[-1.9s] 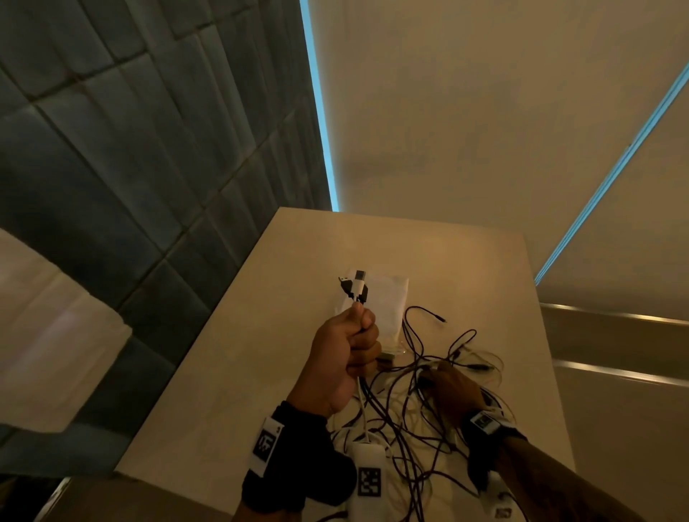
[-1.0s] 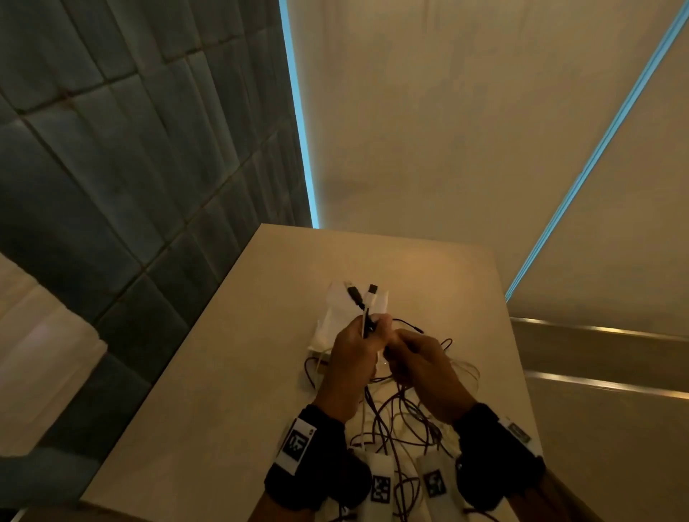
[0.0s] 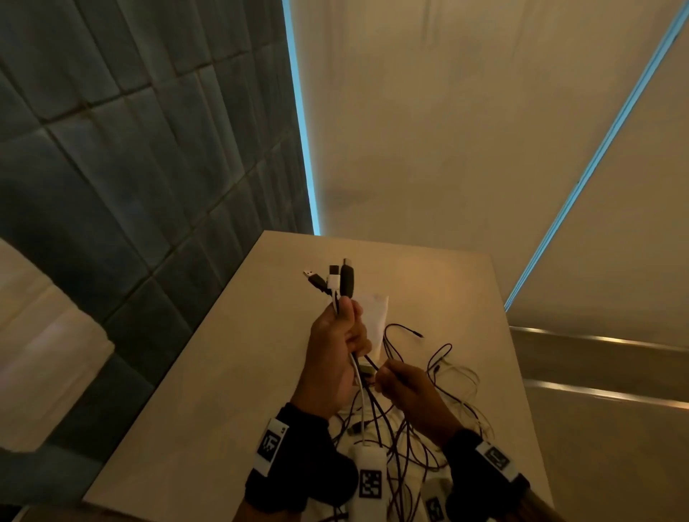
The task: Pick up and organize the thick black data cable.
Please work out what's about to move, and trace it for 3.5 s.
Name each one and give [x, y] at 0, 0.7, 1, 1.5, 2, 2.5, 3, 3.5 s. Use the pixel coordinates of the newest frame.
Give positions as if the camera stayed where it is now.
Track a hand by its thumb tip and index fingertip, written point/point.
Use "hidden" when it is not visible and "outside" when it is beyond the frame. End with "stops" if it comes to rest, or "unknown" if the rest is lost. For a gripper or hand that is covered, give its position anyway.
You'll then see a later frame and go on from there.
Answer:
bunch of black and white cables: [334, 295] [308, 299] [306, 284] [321, 285] [305, 302] [321, 299] [295, 289] [294, 296]
thick black data cable: [370, 368] [357, 316] [353, 328] [359, 336] [354, 322] [362, 325] [356, 327] [340, 329]
left hand: [343, 297]/[361, 313] [318, 302]/[335, 316] [320, 289]/[332, 304] [332, 295]/[346, 312] [316, 306]/[331, 320] [331, 302]/[345, 316] [310, 291]/[322, 307] [305, 298]/[319, 314]
right hand: [379, 369]/[380, 390] [367, 328]/[365, 338] [357, 357]/[361, 383] [372, 387]/[373, 408] [363, 340]/[365, 352] [348, 361]/[354, 378] [358, 384]/[358, 402] [361, 340]/[364, 351]

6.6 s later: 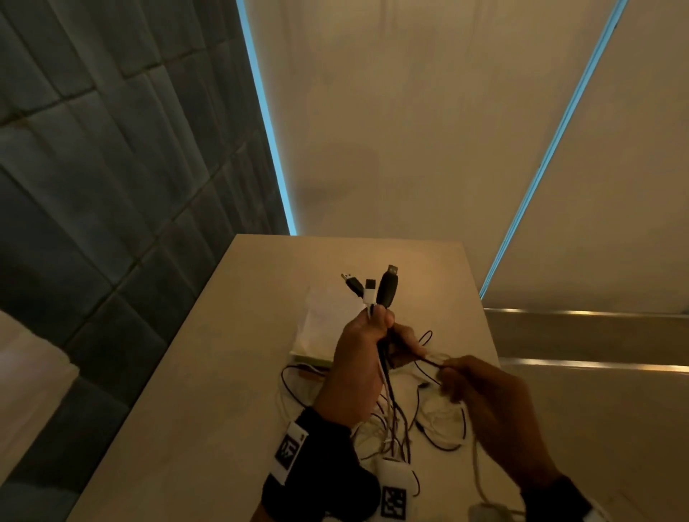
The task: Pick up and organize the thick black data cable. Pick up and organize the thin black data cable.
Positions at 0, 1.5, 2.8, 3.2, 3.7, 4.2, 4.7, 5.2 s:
bunch of black and white cables: [369, 301] [324, 293] [331, 294] [282, 291] [287, 299] [268, 289] [246, 280] [268, 302]
thick black data cable: [394, 355] [366, 374] [359, 373] [325, 382] [313, 392] [313, 374] [302, 376] [304, 395]
thin black data cable: [431, 439] [431, 439] [379, 394] [353, 369] [345, 332] [335, 347] [315, 336] [324, 328]
left hand: [385, 305]/[393, 324] [331, 297]/[354, 306] [338, 297]/[356, 314] [294, 293]/[311, 306] [295, 303]/[310, 316] [281, 292]/[297, 305] [261, 282]/[274, 299] [278, 305]/[293, 319]
right hand: [443, 376]/[434, 383] [444, 401]/[444, 414] [357, 337]/[352, 344] [379, 376]/[382, 395] [367, 345]/[369, 357] [365, 360]/[367, 377] [368, 404]/[371, 427] [342, 336]/[344, 343]

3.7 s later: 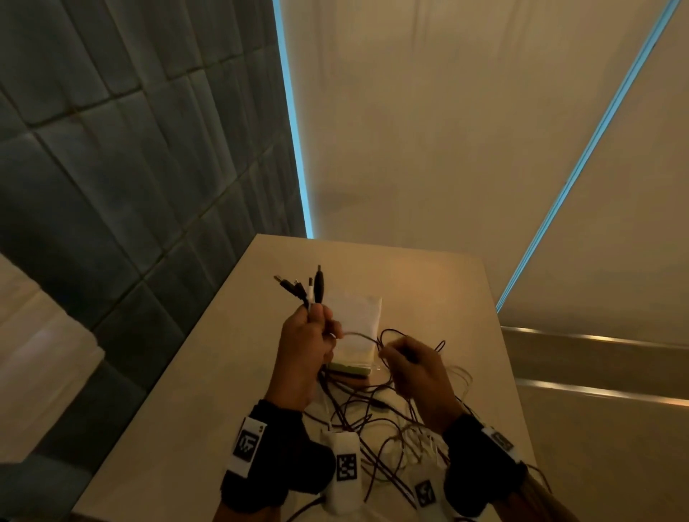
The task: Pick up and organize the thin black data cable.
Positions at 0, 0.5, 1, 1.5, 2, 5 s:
bunch of black and white cables: [309, 299] [293, 288] [273, 277] [292, 300] [275, 282] [280, 286]
thick black data cable: [329, 393] [331, 375] [321, 375] [321, 395] [328, 381] [314, 386]
thin black data cable: [363, 336] [353, 350] [332, 338] [343, 330] [337, 334] [335, 416]
left hand: [317, 304]/[331, 317] [304, 292]/[319, 305] [287, 280]/[299, 297] [300, 304]/[314, 319] [293, 288]/[299, 298] [288, 289]/[305, 309]
right hand: [384, 351]/[385, 363] [381, 365]/[382, 383] [379, 411]/[381, 434] [361, 340]/[362, 347] [389, 364]/[386, 380] [411, 417]/[412, 433]

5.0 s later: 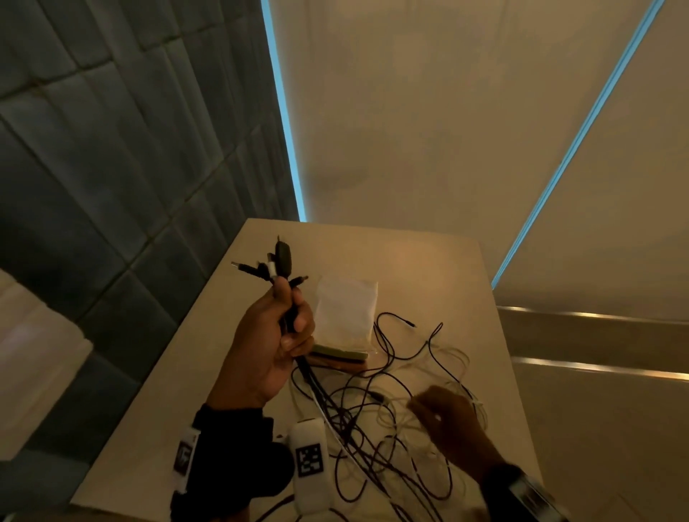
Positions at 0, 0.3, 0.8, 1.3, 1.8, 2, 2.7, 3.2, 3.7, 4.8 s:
bunch of black and white cables: [271, 276] [265, 280] [286, 289] [321, 301] [313, 290] [271, 278] [256, 281] [298, 285] [245, 274] [282, 279]
thick black data cable: [311, 379] [314, 371] [321, 376] [339, 381] [347, 377] [329, 368] [299, 389] [345, 382] [306, 384] [332, 379]
thin black data cable: [334, 409] [336, 396] [340, 401] [351, 397] [365, 396] [353, 395] [322, 409] [365, 410] [330, 409] [344, 404]
long thin black data cable: [427, 347] [387, 368] [391, 349] [379, 345] [350, 332] [351, 352] [341, 375] [350, 343] [333, 374] [340, 367]
left hand: [280, 278]/[298, 299] [277, 280]/[295, 290] [303, 294]/[315, 302] [340, 304]/[350, 317] [329, 293]/[346, 312] [288, 272]/[303, 298] [271, 283]/[288, 307] [310, 286]/[327, 310] [262, 275]/[278, 297] [298, 280]/[313, 299]
right hand: [410, 403]/[411, 419] [376, 393]/[380, 390] [370, 374]/[373, 370] [354, 319]/[356, 334] [353, 326]/[353, 344] [364, 353]/[368, 376] [369, 360]/[367, 374] [351, 353]/[354, 365] [369, 376]/[369, 396] [357, 372]/[357, 380]

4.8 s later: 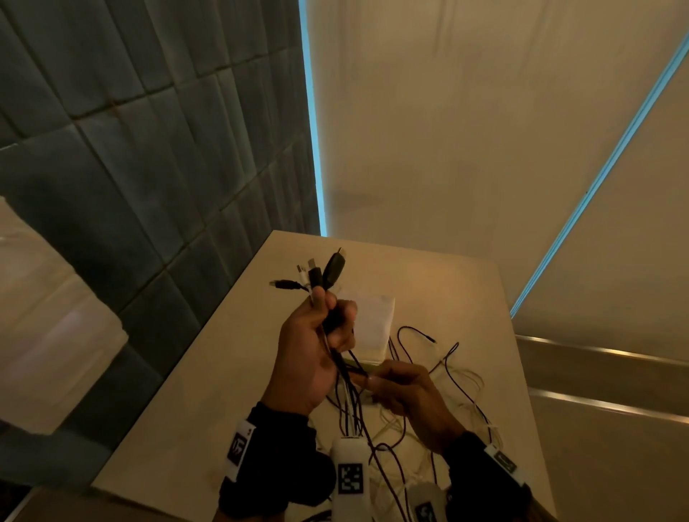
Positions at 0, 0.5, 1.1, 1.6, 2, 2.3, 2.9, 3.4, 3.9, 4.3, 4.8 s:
bunch of black and white cables: [307, 286] [291, 285] [311, 311] [303, 290] [288, 286] [278, 293] [297, 290] [290, 276] [299, 297] [302, 283] [281, 275]
thick black data cable: [347, 382] [336, 389] [334, 399] [345, 396] [329, 397] [319, 396] [339, 394] [327, 387] [318, 389] [335, 383] [323, 382]
thin black data cable: [356, 407] [348, 411] [342, 416] [353, 418] [342, 422] [327, 421] [345, 417] [336, 412] [323, 409] [340, 404] [330, 406]
long thin black data cable: [357, 364] [361, 380] [355, 343] [358, 356] [350, 367] [349, 370] [355, 332] [352, 330] [350, 319] [342, 332] [338, 324]
left hand: [321, 288]/[334, 307] [307, 287]/[319, 304] [324, 311]/[339, 329] [319, 290]/[332, 314] [305, 291]/[317, 314] [295, 293]/[308, 314] [314, 291]/[327, 312] [305, 281]/[316, 305] [312, 300]/[327, 320] [315, 287]/[331, 307] [296, 275]/[309, 295]
right hand: [370, 381]/[370, 389] [380, 403]/[382, 419] [369, 351]/[371, 360] [374, 374]/[371, 394] [378, 391]/[377, 415] [383, 370]/[380, 384] [351, 352]/[355, 370] [365, 382]/[364, 402] [365, 334]/[365, 343] [352, 348]/[355, 358] [375, 375]/[373, 394]

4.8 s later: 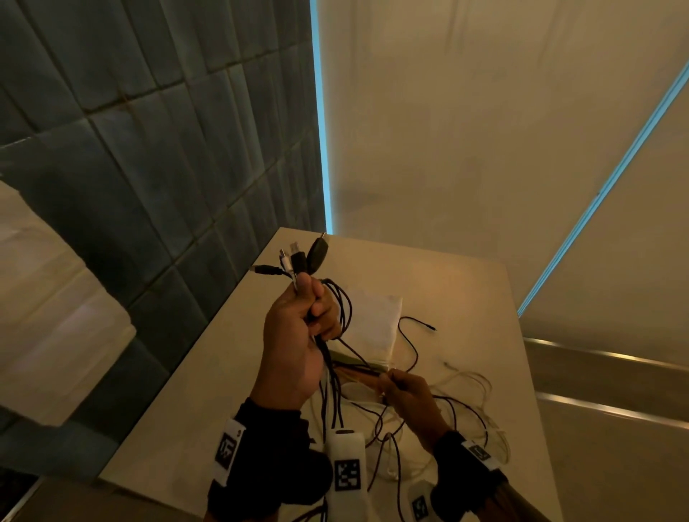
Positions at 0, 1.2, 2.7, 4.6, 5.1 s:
bunch of black and white cables: [291, 273] [318, 281] [296, 277] [397, 295] [322, 277]
thick black data cable: [332, 382] [351, 391] [340, 384] [414, 399] [334, 385]
thin black data cable: [338, 407] [356, 415] [346, 409] [415, 424] [341, 404]
long thin black data cable: [346, 323] [369, 323] [358, 315] [440, 348] [387, 358]
left hand: [305, 274]/[318, 294] [333, 285]/[345, 308] [312, 277]/[325, 299] [412, 302]/[422, 330] [332, 284]/[345, 304]
right hand: [381, 375]/[380, 394] [373, 358]/[372, 375] [382, 357]/[379, 374] [436, 393]/[425, 404] unknown

